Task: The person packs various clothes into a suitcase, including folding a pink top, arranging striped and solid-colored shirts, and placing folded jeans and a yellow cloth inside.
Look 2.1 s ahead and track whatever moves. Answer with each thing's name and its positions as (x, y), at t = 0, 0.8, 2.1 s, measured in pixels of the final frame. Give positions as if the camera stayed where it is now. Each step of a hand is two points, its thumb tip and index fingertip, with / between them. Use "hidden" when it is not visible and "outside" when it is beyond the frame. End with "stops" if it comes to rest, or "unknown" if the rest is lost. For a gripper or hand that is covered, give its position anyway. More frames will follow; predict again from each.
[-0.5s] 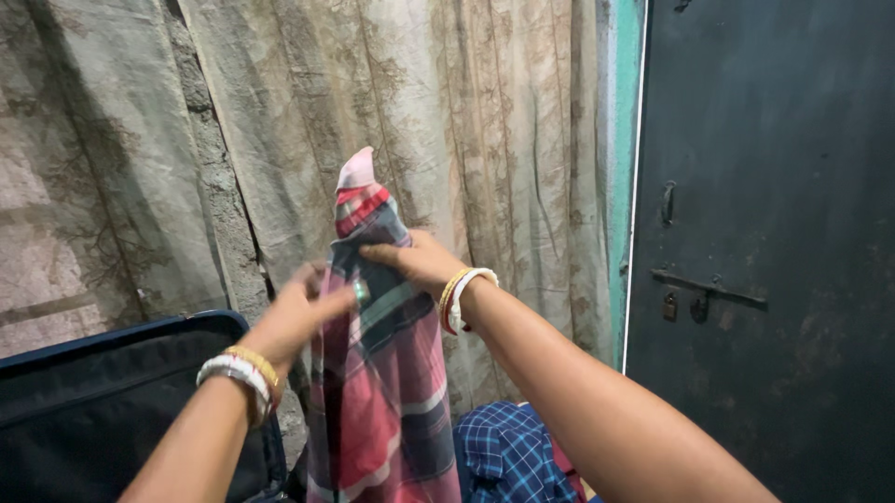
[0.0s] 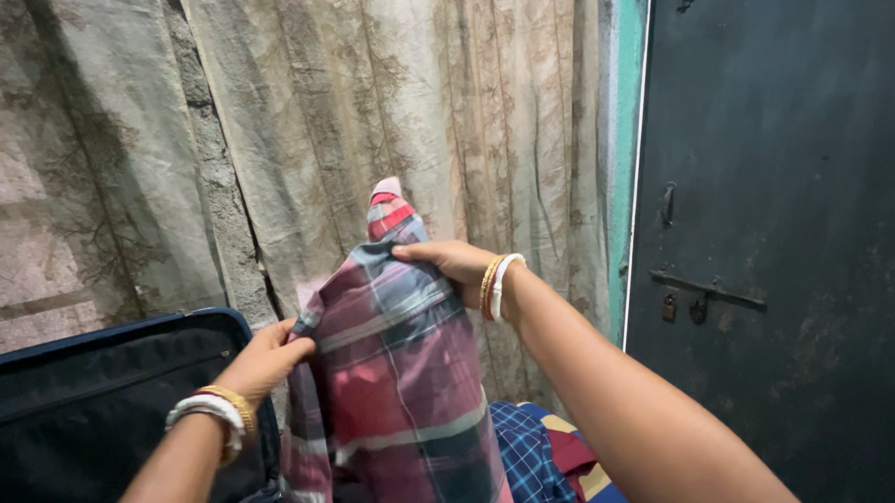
pink and gray plaid shirt: (399, 363) (391, 370) (350, 433)
left hand: (317, 344)/(321, 345) (372, 345)/(396, 347) (292, 339)/(307, 329)
right hand: (395, 252)/(385, 268) (386, 241)/(367, 268) (332, 318)/(327, 331)

